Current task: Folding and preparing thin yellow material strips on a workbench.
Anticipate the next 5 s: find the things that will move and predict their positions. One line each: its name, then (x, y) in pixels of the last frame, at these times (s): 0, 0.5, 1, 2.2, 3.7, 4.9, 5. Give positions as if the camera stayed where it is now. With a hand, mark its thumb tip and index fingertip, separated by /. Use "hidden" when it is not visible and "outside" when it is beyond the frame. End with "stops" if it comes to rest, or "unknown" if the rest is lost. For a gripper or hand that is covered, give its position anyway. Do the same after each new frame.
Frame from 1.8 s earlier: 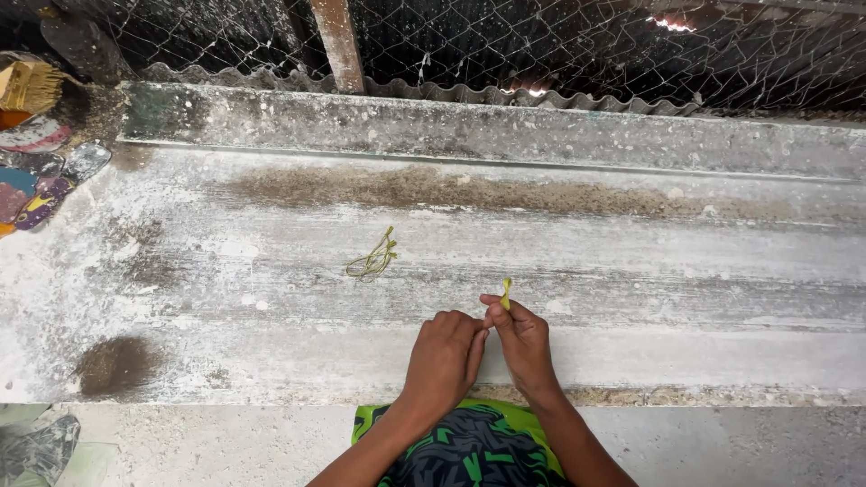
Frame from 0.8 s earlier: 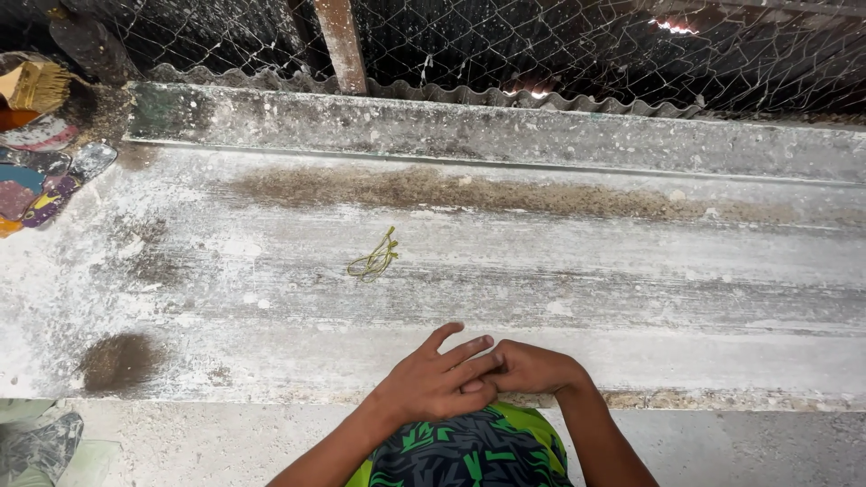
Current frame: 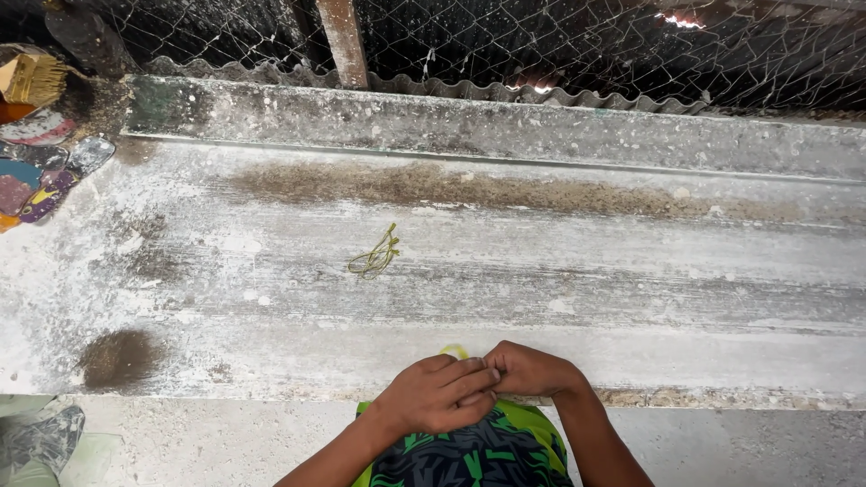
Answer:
thin yellow string loop: (455, 352) (459, 348) (463, 344) (481, 323) hidden (467, 328) (467, 329)
left hand: (481, 395)/(485, 396) (465, 376)/(476, 368) (459, 323)/(465, 330) (474, 333)/(477, 328) (477, 325)/(476, 335) (476, 330)/(478, 315) (478, 334)/(474, 301)
right hand: (485, 394)/(482, 396) (472, 374)/(465, 379) (474, 334)/(472, 330) (489, 326)/(488, 320) (484, 326)/(483, 320) (486, 327)/(483, 321) (495, 324)/(492, 317)

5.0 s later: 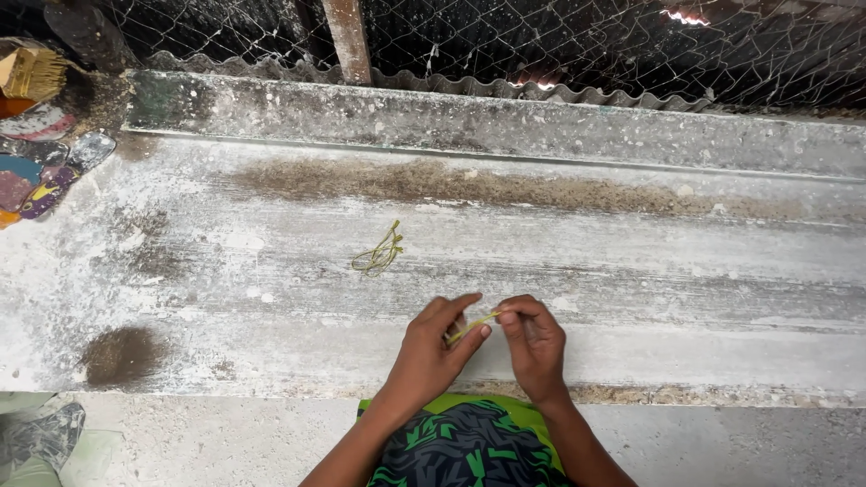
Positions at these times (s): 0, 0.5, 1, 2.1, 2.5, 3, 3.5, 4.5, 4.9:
thin yellow string loop: (474, 325) (495, 317) (493, 336) (474, 317) (495, 312) (494, 295) (487, 300) (481, 308) (488, 319)
left hand: (486, 330)/(481, 297) (475, 328)/(480, 327) (462, 333)/(455, 354) (462, 311)/(473, 310) (464, 326)/(486, 333) (466, 320)/(469, 320) (452, 305)/(468, 315) (454, 309)/(462, 307) (490, 352)/(485, 355)
right hand: (501, 319)/(497, 313) (480, 328)/(467, 316) (524, 334)/(521, 353) (509, 325)/(512, 330) (526, 303)/(526, 307) (515, 315)/(516, 315) (517, 296)/(519, 299) (514, 311)/(517, 313) (508, 305)/(510, 309)

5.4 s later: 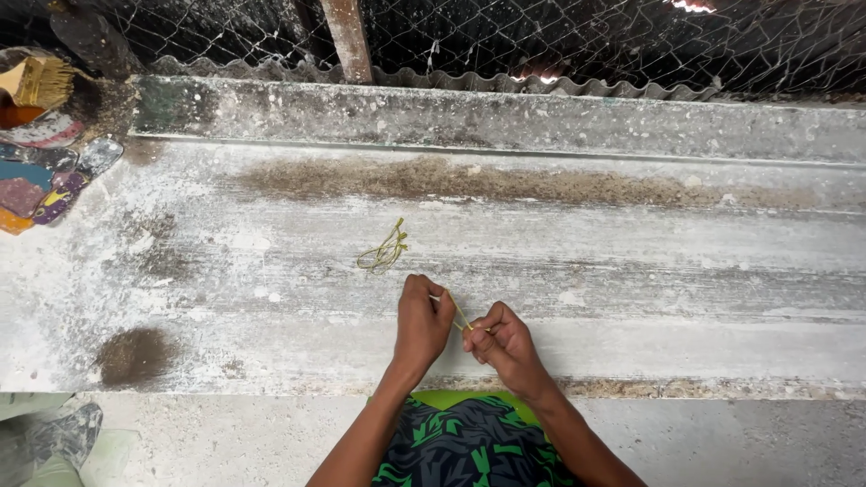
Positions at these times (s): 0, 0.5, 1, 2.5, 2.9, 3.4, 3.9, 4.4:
thin yellow string loop: (459, 314) (462, 314) (483, 320) hidden hidden hidden hidden hidden
bunch of knotted yellow string loops: (386, 248) (386, 248) (386, 248) (386, 248) (389, 244) (395, 252) (427, 275) (446, 290)
left hand: (447, 293)/(439, 296) (449, 292)/(443, 285) (463, 343)/(476, 357) (402, 280)/(402, 279) (383, 253)/(376, 252) (384, 255)/(382, 253) (418, 277)/(422, 264) (444, 298)/(442, 268)
right hand: (476, 333)/(480, 332) (481, 333)/(487, 332) (502, 309)/(502, 312) (487, 320)/(487, 311) (485, 326)/(481, 321) (482, 328)/(479, 323) (457, 298)/(457, 274) (449, 298)/(443, 288)

